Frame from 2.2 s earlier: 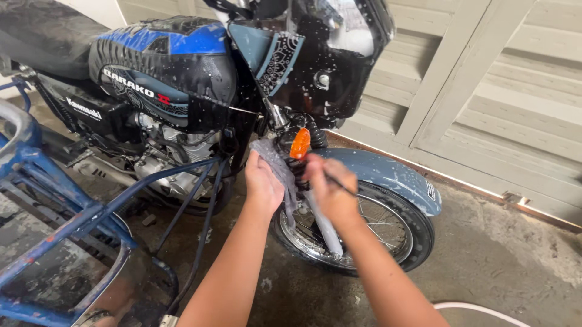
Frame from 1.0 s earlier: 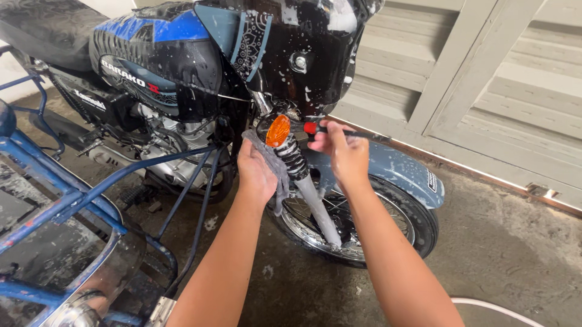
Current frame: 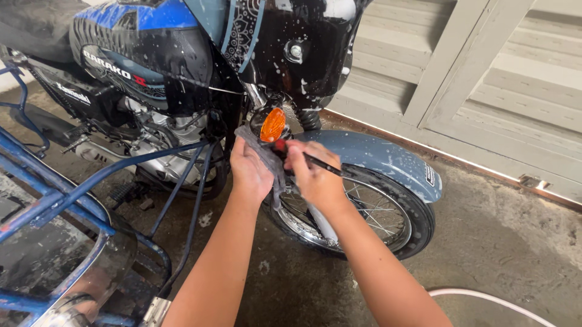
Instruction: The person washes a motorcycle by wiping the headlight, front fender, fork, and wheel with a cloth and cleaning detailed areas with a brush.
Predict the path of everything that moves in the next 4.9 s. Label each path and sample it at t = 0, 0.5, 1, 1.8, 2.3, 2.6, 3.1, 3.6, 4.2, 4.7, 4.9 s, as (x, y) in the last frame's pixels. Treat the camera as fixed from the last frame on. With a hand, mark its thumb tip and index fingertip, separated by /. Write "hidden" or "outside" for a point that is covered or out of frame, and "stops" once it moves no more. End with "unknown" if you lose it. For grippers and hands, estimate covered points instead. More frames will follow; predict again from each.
gray cloth: (269, 160) (242, 144) (237, 141) (244, 139) (267, 157) (277, 173) (277, 173) (277, 176) (271, 169) (278, 174) (279, 172)
black and red detailing brush: (300, 154) (266, 163) (248, 158) (254, 162) (286, 167) (282, 172) (292, 175) (312, 156) (327, 152) (322, 152) (338, 134)
left hand: (240, 133)/(265, 123) (223, 129)/(244, 119) (218, 130)/(240, 118) (225, 127)/(249, 119) (245, 136)/(270, 128) (259, 156)/(286, 158) (261, 146)/(283, 143) (258, 148)/(279, 142) (253, 153)/(267, 142) (252, 147)/(269, 141) (253, 147)/(270, 142)
right hand: (292, 150)/(290, 146) (257, 157)/(254, 148) (241, 151)/(240, 141) (249, 154)/(249, 147) (279, 156)/(278, 152) (275, 164)/(275, 160) (283, 169)/(281, 162) (305, 150)/(301, 155) (321, 144)/(317, 142) (315, 146)/(310, 148) (339, 125)/(328, 129)

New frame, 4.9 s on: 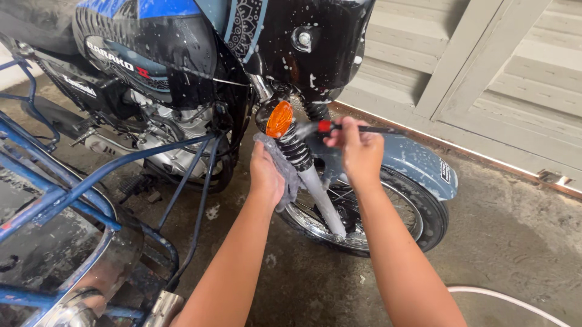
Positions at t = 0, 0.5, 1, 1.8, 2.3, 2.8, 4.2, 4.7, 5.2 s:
gray cloth: (285, 167) (286, 167) (283, 168) (283, 166) (278, 164) (270, 158) (278, 165) (260, 152) (278, 167)
black and red detailing brush: (346, 128) (353, 122) (336, 122) (335, 151) (310, 166) (299, 176) (331, 134) (275, 182) (316, 170)
left hand: (258, 141)/(276, 135) (259, 142)/(280, 133) (256, 141)/(277, 131) (255, 139)/(275, 127) (249, 143)/(273, 132) (250, 144)/(274, 132) (253, 145)/(273, 134) (244, 149)/(266, 140) (253, 152)/(273, 142)
right hand: (347, 118)/(336, 122) (353, 112)/(340, 120) (328, 116)/(316, 127) (328, 144)/(326, 141) (301, 159)/(300, 157) (291, 171)/(289, 165) (324, 128)/(320, 129) (266, 178)/(268, 171) (308, 164)/(307, 161)

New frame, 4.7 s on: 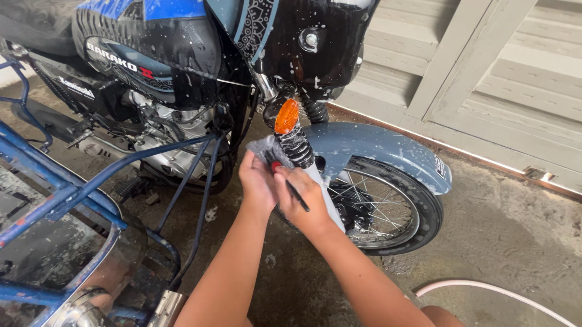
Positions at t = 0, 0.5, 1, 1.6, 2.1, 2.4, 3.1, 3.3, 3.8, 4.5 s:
gray cloth: (266, 153) (284, 167) (285, 168) (279, 163) (279, 163) (289, 176) (287, 175) (290, 179) (290, 179) (296, 181)
black and red detailing brush: (286, 181) (325, 168) (346, 144) (314, 174) (307, 184) (332, 182) (331, 174) (342, 158) (326, 170) (340, 189)
left hand: (250, 150)/(272, 141) (259, 152)/(278, 142) (260, 151)/(278, 141) (260, 151)/(280, 140) (259, 152)/(276, 143) (265, 151)/(284, 145) (267, 154)/(284, 144) (266, 154)/(282, 146) (266, 155)/(284, 146) (276, 168)/(295, 159)
right hand: (278, 176)/(279, 170) (318, 163)/(316, 160) (339, 137)/(331, 138) (308, 171)/(305, 168) (299, 178)/(299, 171) (322, 176)/(320, 172) (323, 170)/(318, 166) (337, 154)/(331, 151) (321, 167)/(315, 166) (334, 183)/(326, 180)

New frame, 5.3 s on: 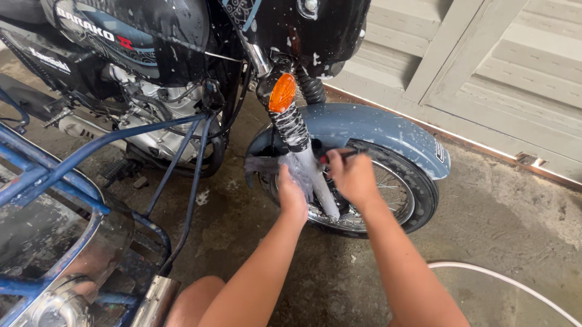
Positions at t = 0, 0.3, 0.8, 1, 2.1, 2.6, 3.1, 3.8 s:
gray cloth: (296, 171) (300, 177) (304, 187) (300, 181) (302, 182) (287, 179) (287, 180) (286, 166)
black and red detailing brush: (336, 155) (338, 150) (337, 146) (337, 146) (340, 158) (308, 195) (308, 186) (331, 192)
left hand: (282, 164)/(297, 154) (289, 173)/(297, 169) (283, 169)/(304, 167) (274, 166)/(295, 169) (270, 170)/(292, 165) (248, 167)/(279, 165) (256, 167)/(283, 165) (285, 168)/(276, 147)
right hand: (332, 153)/(326, 158) (334, 145)/(334, 155) (333, 143)/(333, 151) (331, 145)/(333, 156) (333, 156)/(329, 160) (301, 191)/(301, 185) (302, 183)/(303, 175) (324, 188)/(322, 181)

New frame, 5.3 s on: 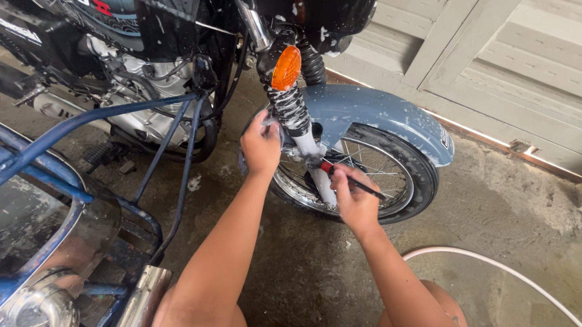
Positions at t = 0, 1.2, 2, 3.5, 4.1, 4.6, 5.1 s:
gray cloth: (270, 133) (308, 191) (323, 202) (324, 162) (322, 163) (328, 168) (328, 169)
black and red detailing brush: (345, 177) (371, 176) (323, 228) stops
left hand: (276, 124)/(267, 111) (301, 180)/(305, 180) (317, 202)/(316, 178) (311, 162)/(317, 163) (310, 168)/(297, 155) (315, 171)/(314, 160) (311, 184)/(310, 161)
right hand: (338, 174)/(337, 168) (374, 169)/(368, 174) (337, 202)/(336, 202) (318, 163)/(319, 149) (325, 159)/(326, 149) (325, 165)/(319, 164) (312, 167)/(321, 151)

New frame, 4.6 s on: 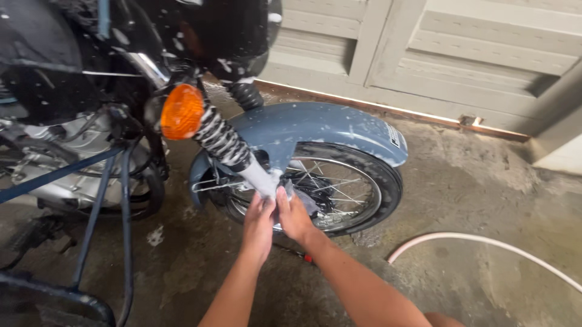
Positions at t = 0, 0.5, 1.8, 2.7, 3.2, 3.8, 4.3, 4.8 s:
gray cloth: (284, 193) (283, 195) (292, 205) (298, 206) (294, 192) (264, 204) (227, 195) (229, 199)
left hand: (270, 200)/(268, 188) (269, 214)/(264, 190) (278, 212)/(276, 198) (291, 219)/(285, 212) (288, 215)/(279, 203) (238, 204)/(241, 204) (212, 199)/(221, 197) (230, 207)/(232, 198)
right hand: (279, 192)/(275, 190) (264, 199)/(270, 178) (276, 218)/(274, 205) (296, 226)/(303, 225) (298, 202)/(294, 198) (273, 210)/(274, 210) (216, 209)/(219, 199) (228, 217)/(225, 202)

